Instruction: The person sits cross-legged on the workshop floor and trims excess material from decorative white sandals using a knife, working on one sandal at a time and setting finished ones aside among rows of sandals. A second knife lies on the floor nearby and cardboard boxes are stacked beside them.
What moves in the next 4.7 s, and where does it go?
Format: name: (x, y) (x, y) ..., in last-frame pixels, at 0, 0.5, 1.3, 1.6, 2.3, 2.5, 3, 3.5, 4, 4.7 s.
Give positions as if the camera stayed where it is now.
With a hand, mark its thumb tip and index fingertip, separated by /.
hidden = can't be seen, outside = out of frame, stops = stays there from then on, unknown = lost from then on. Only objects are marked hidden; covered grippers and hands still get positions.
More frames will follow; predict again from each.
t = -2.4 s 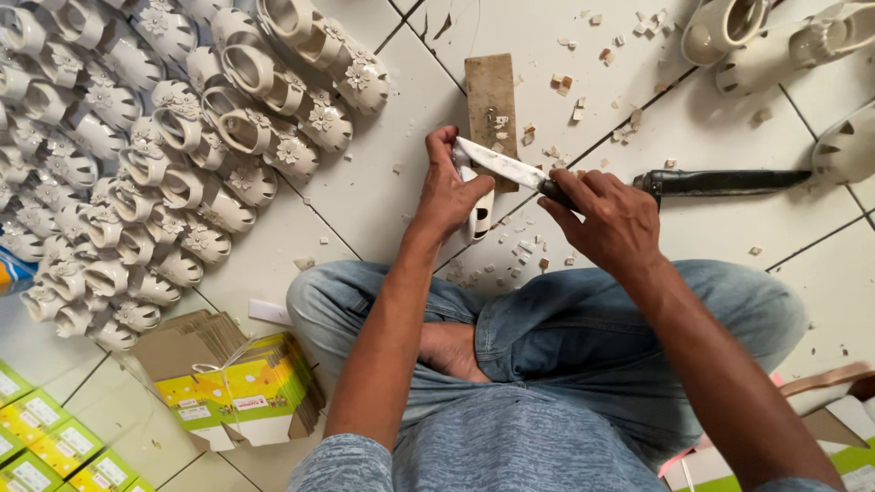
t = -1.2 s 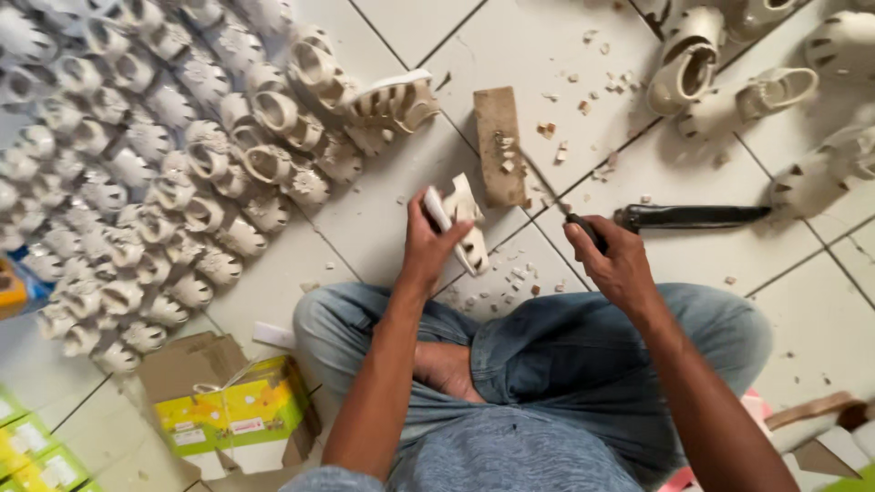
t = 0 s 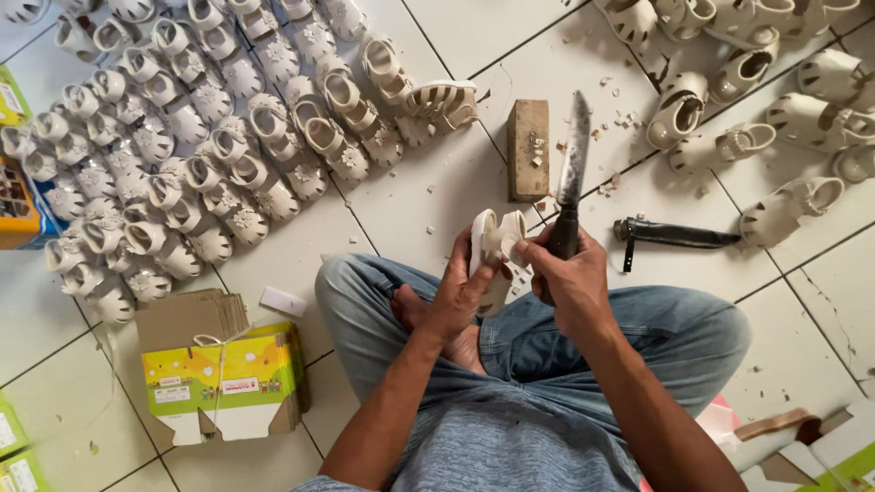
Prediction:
knife with black handle: (571, 184) (539, 201) (510, 134) (550, 131) (485, 129) (428, 89) outside (780, 224) (837, 179) (680, 228)
white sandal with toe cutouts: (499, 260) (486, 250) outside hidden hidden hidden hidden hidden hidden hidden
white sandal with toe cutouts: (789, 212) (789, 212) (789, 212) (789, 212) (789, 212) (789, 212) (789, 212) (789, 212) (764, 195) (584, 275)
beige sandal with slotted straps: (440, 104) (440, 104) (440, 104) (440, 104) (440, 104) (448, 87) outside hidden hidden hidden
left hand: (493, 260)/(486, 219) (450, 230)/(471, 222) outside (366, 221)/(355, 208) (366, 242)/(354, 237) (367, 243)/(355, 239) (363, 237)/(354, 236) (389, 224)/(378, 219) (572, 242)/(572, 224) (569, 278)/(576, 249)
right hand: (520, 246)/(534, 246) (516, 239)/(514, 229) (495, 172)/(502, 169) (517, 168)/(550, 150) (473, 152)/(497, 128) (423, 99)/(440, 85) outside (760, 235)/(778, 241) (785, 202)/(796, 210) (614, 283)/(638, 291)

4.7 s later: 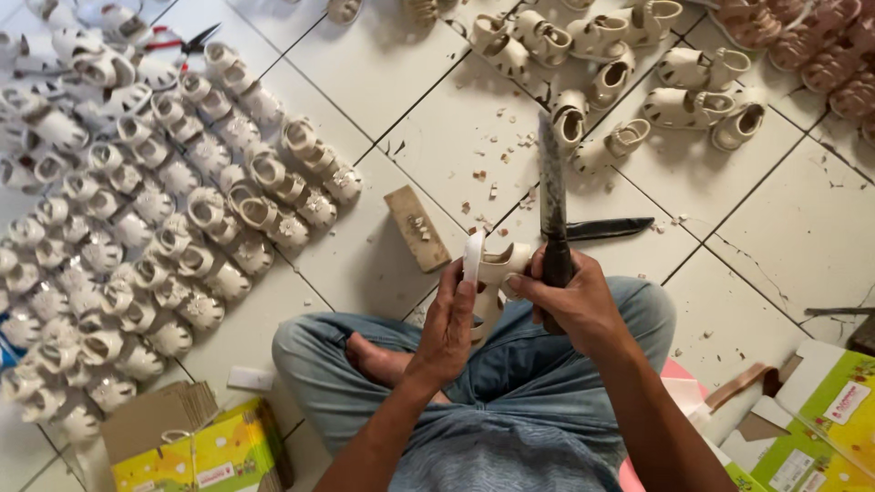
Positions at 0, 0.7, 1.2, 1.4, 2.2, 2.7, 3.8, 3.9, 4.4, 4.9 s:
knife with black handle: (554, 219) (549, 210) (547, 211) (542, 210) (450, 205) (452, 220) (468, 168) (458, 192) (438, 232) (440, 231)
white sandal with toe cutouts: (492, 280) (482, 257) (482, 255) (478, 254) (379, 277) (393, 283) (395, 296) (395, 294) (389, 282) (414, 273)
left hand: (464, 284)/(477, 258) (473, 292)/(463, 269) (471, 274)/(462, 271) (469, 274)/(460, 271) (375, 267)/(369, 268) (383, 269)/(380, 267) (388, 278)/(382, 281) (387, 278)/(382, 280) (368, 274)/(367, 272) (395, 277)/(397, 258)
right hand: (514, 281)/(536, 283) (493, 269)/(516, 272) (489, 266)/(511, 271) (485, 265)/(507, 272) (430, 241)/(450, 219) (433, 257)/(447, 246) (444, 199)/(458, 210) (443, 224)/(457, 233) (419, 273)/(431, 256) (420, 276)/(434, 248)

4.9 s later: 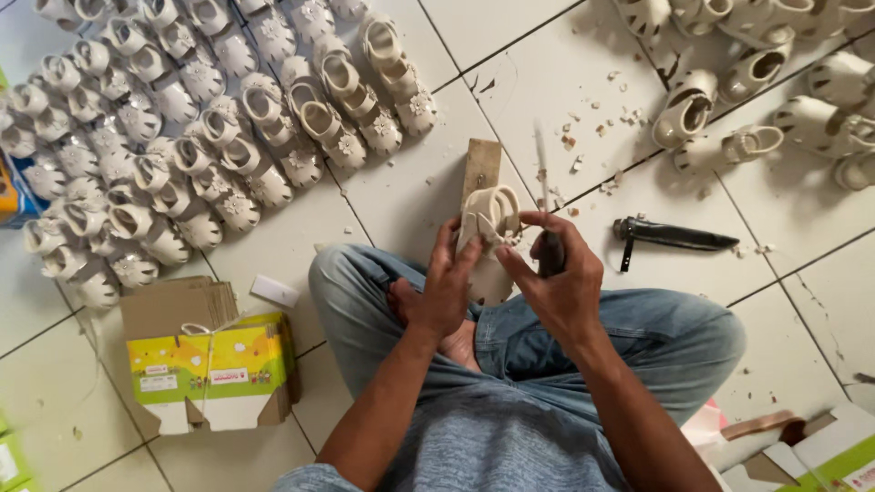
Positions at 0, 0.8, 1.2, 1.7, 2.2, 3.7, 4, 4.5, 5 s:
knife with black handle: (545, 205) (590, 174) (575, 170) (588, 173) (578, 177) (518, 178) (514, 176) (508, 184) (502, 175)
white sandal with toe cutouts: (489, 239) (502, 235) (507, 244) (523, 223) (515, 229) (458, 223) (461, 227) (457, 228) (458, 238)
left hand: (473, 240)/(473, 217) (477, 232)/(485, 202) (484, 239)/(493, 210) (517, 255)/(503, 238) (509, 249)/(497, 246) (468, 213)/(464, 213) (464, 213)/(460, 210) (469, 214)/(451, 202) (469, 213)/(448, 207)
right hand: (507, 248)/(531, 222) (540, 227)/(558, 230) (524, 232)/(549, 235) (530, 233)/(558, 237) (523, 237)/(550, 239) (488, 211)/(501, 214) (484, 210)/(504, 218) (487, 214)/(507, 224) (479, 206)/(498, 223)

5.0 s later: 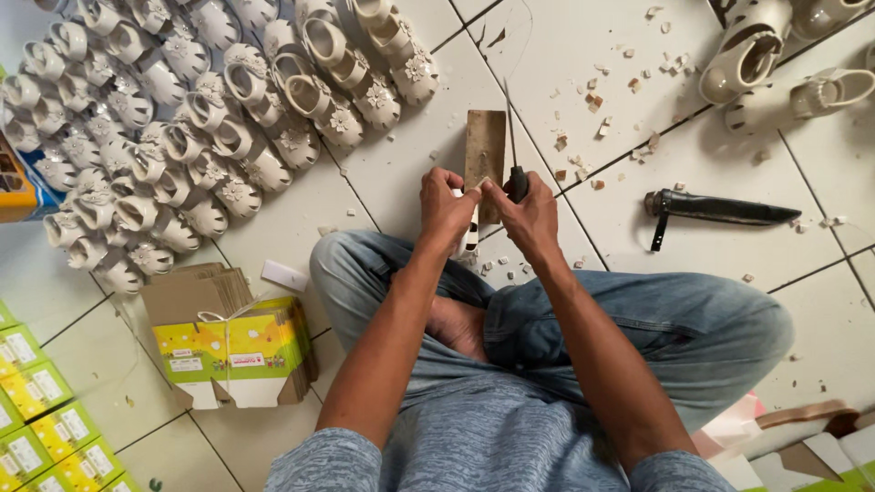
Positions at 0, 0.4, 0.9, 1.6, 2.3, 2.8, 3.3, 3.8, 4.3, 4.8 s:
knife with black handle: (513, 148) (517, 198) (510, 216) (508, 221) (517, 227) (514, 220) (519, 221) (511, 213) (515, 215) (510, 209)
right hand: (486, 185)/(510, 201) (524, 223)/(532, 234) (521, 236)/(528, 241) (518, 245)/(533, 238) (527, 251)/(539, 224) (529, 248)/(539, 222) (532, 248)/(542, 221) (528, 241)/(540, 216) (528, 241)/(540, 213) (525, 234)/(536, 208)

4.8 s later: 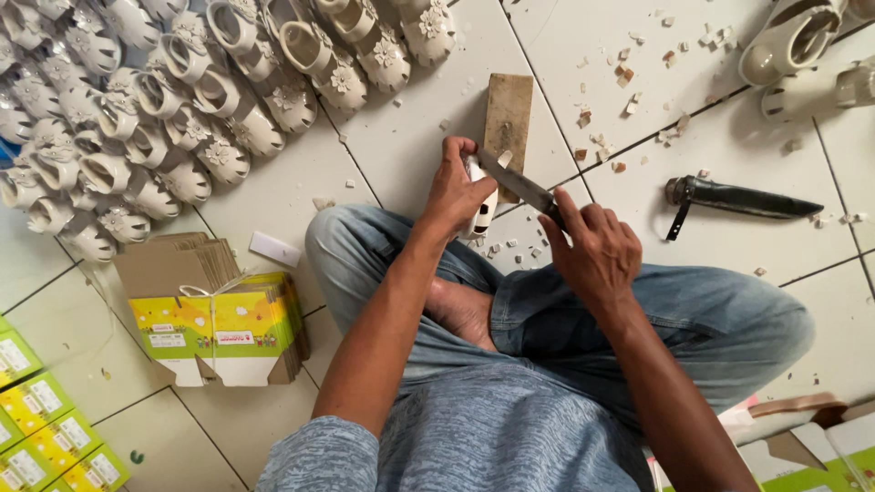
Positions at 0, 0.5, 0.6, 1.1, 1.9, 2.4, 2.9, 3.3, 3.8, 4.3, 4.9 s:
knife with black handle: (528, 190) (518, 183) (523, 185) (534, 191) (535, 195) (529, 184) (536, 196) (527, 183) (520, 172) (536, 175) (526, 175)
right hand: (542, 217)/(557, 190) (538, 212)/(554, 183) (541, 214)/(557, 185) (546, 219)/(562, 190) (549, 222)/(563, 194) (546, 211)/(562, 183) (551, 222)/(565, 193) (543, 207)/(556, 178) (536, 199)/(551, 173) (551, 184)/(558, 196) (543, 190)/(557, 188)

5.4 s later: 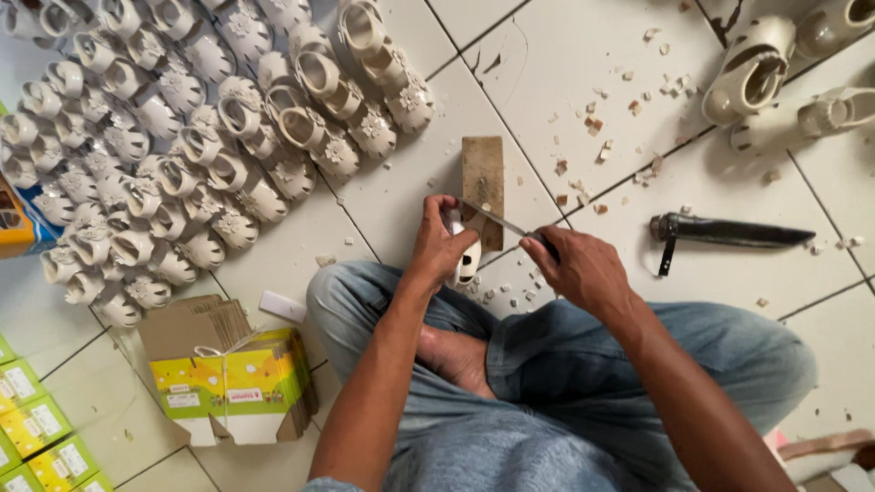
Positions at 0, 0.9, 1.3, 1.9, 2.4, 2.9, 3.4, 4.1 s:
knife with black handle: (513, 227) (584, 259) (550, 257) (483, 214) (516, 193) (608, 216) (723, 219) (810, 177)
white sandal with toe cutouts: (463, 247) (446, 239) (451, 264) (484, 232) (401, 179) (355, 69) outside outside
white sandal with toe cutouts: (748, 71) (748, 71) (748, 71) (748, 71) (748, 71) (748, 71) (748, 71) (777, 161)
wooden block: (483, 191) (483, 191) (483, 191) (483, 191) (483, 191) (483, 191) (483, 189) (498, 167)
left hand: (477, 230)/(451, 198) (445, 237)/(428, 209) (416, 281)/(423, 238) (459, 260)/(448, 221) (315, 183)/(348, 159) (450, 216)/(429, 185) (494, 241)/(447, 199) (590, 149)/(553, 107)
right hand: (525, 243)/(539, 248) (603, 284)/(608, 280) (544, 304)/(548, 289) (470, 258)/(480, 262) (492, 207)/(510, 219) (594, 262)/(606, 253) (693, 248)/(698, 252) (795, 195)/(813, 187)

